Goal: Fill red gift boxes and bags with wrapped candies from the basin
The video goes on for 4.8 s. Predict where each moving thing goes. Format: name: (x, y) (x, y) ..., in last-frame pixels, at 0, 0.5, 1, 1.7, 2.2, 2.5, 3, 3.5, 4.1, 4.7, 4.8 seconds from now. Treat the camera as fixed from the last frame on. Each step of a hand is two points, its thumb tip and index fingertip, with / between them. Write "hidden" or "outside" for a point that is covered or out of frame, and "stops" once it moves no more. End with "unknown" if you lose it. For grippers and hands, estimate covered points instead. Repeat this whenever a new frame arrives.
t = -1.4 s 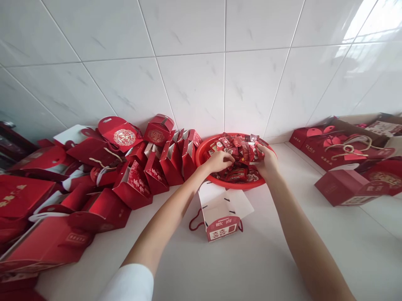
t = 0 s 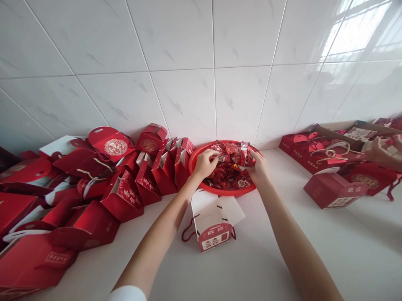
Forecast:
handful of red candy packets: (246, 156) (245, 157) (245, 157) (245, 157) (242, 160) (229, 169) (217, 175) (188, 171) (206, 177) (205, 178) (207, 180)
left hand: (215, 158)/(221, 156) (224, 189)/(234, 183) (227, 184)/(230, 184) (228, 173)/(230, 172) (219, 181)/(218, 178) (207, 191)/(210, 185) (215, 181)/(212, 161) (189, 169)/(191, 163) (204, 178)/(205, 171) (201, 180)/(205, 167) (205, 184)/(208, 165)
right hand: (247, 150)/(248, 153) (247, 150)/(248, 153) (247, 150)/(248, 153) (247, 149)/(248, 152) (242, 151)/(243, 152) (230, 154)/(229, 156) (217, 164)/(214, 166) (203, 186)/(204, 185) (207, 182)/(209, 172) (209, 180)/(208, 170) (209, 180)/(209, 168)

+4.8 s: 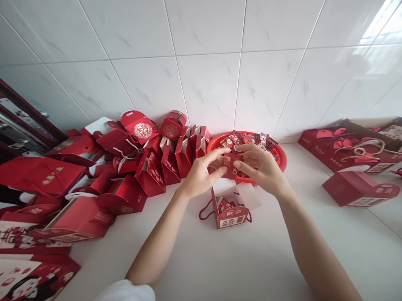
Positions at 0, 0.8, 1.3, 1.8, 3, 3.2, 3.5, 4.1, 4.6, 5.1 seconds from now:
red gift box with cord handles: (230, 208) (230, 208) (230, 208) (230, 208) (230, 208) (230, 212) (227, 239) (233, 216) (231, 214) (228, 212)
handful of red candy packets: (231, 164) (235, 164) (234, 160) (237, 158) (239, 170) (240, 180) (240, 198) (243, 194) (232, 204) (225, 209)
left hand: (227, 167)/(231, 150) (239, 174)/(240, 166) (239, 171)/(240, 165) (240, 171)/(241, 162) (224, 188)/(222, 184) (210, 202)/(219, 197) (214, 206)/(227, 205) (222, 189)/(233, 192) (217, 188)/(230, 189) (214, 188)/(223, 189)
right hand: (233, 163)/(233, 153) (240, 157)/(245, 164) (241, 156)/(246, 161) (238, 161)/(244, 160) (241, 163)/(244, 168) (240, 171)/(242, 179) (240, 189)/(242, 198) (244, 186)/(247, 198) (235, 191)/(233, 200) (239, 203)/(236, 219)

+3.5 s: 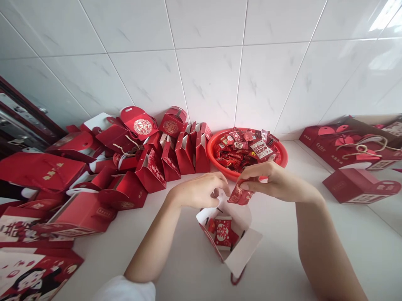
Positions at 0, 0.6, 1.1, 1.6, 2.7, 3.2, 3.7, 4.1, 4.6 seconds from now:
red gift box with cord handles: (227, 234) (233, 212) (232, 210) (229, 209) stops
handful of red candy packets: (241, 194) (243, 190) (232, 200) (225, 205) (227, 205) (228, 204) (229, 202) (230, 200) hidden
left hand: (214, 202)/(228, 201) (223, 185)/(233, 188) (218, 185)/(230, 185) (214, 185)/(224, 186) (214, 187)/(223, 189) (214, 187)/(223, 193) unknown
right hand: (241, 185)/(242, 194) (244, 183)/(247, 194) (235, 187)/(234, 196) (239, 200)/(236, 215) (236, 200)/(231, 211) (235, 188)/(224, 189) (233, 200)/(229, 210) (251, 190)/(249, 187) (241, 198)/(234, 201)

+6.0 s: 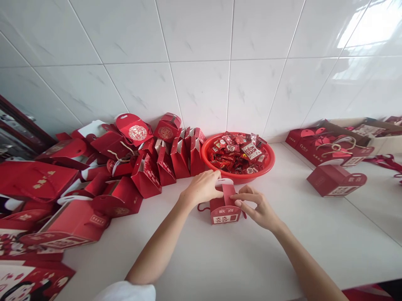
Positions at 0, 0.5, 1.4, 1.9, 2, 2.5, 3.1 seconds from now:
red gift box with cord handles: (225, 206) (223, 208) (223, 208) (224, 205) (225, 205) (224, 205) (240, 209)
left hand: (221, 193)/(219, 185) (219, 198)/(215, 193) (221, 205)/(220, 200) (224, 200)/(223, 192) (225, 199)/(224, 192) (224, 182)/(228, 172) (251, 195)/(252, 174)
right hand: (236, 201)/(231, 199) (236, 207)/(227, 203) (236, 195)/(233, 203) (241, 191)/(247, 196) (231, 189)/(238, 192) (222, 184)/(231, 188) (236, 180)/(240, 185)

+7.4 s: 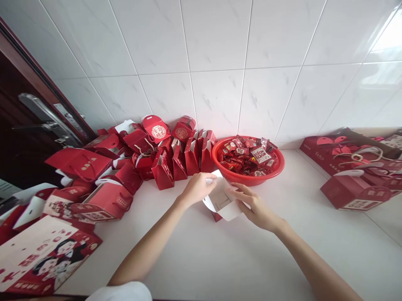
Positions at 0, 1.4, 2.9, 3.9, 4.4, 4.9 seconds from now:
dark red gift box with gold lettering: (221, 199) (232, 201) stops
left hand: (216, 183)/(219, 178) (235, 160)/(237, 160) (244, 180)/(251, 176) (240, 159)/(244, 158) (245, 176)/(251, 177) (247, 145)/(245, 151)
right hand: (239, 199)/(224, 191) (248, 151)/(249, 153) (262, 146)/(263, 149) (265, 145)/(265, 148) (264, 145)/(264, 146) (256, 147)/(254, 147)

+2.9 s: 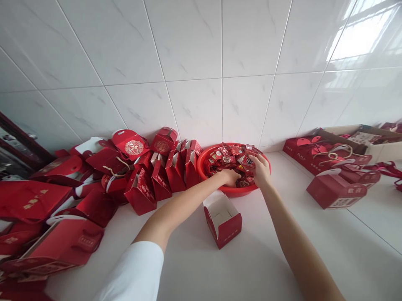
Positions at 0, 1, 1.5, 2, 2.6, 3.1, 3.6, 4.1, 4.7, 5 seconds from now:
handful of red wrapped candies: (249, 161) (249, 161) (249, 161) (244, 163) (251, 162) (251, 161) (246, 161) (248, 161) (244, 169) (241, 172)
small round red and white candy: hidden hidden hidden hidden hidden hidden hidden (224, 155) (219, 174) (215, 203)
left hand: (234, 190)/(240, 185) (228, 169)/(231, 167) (234, 186)/(240, 187) (233, 154)/(231, 161) (221, 147)/(221, 148) (230, 148)/(228, 145) (234, 153)/(234, 151) (226, 159)/(224, 156) (218, 174)/(220, 166) (219, 203)/(217, 197)
right hand: (248, 154)/(249, 157) (250, 153)/(251, 156) (249, 154)/(250, 154) (241, 157)/(240, 156) (248, 155)/(249, 157) (248, 154)/(248, 155) (246, 155)/(245, 153) (247, 154)/(247, 154) (245, 170)/(237, 161) (240, 175)/(233, 167)

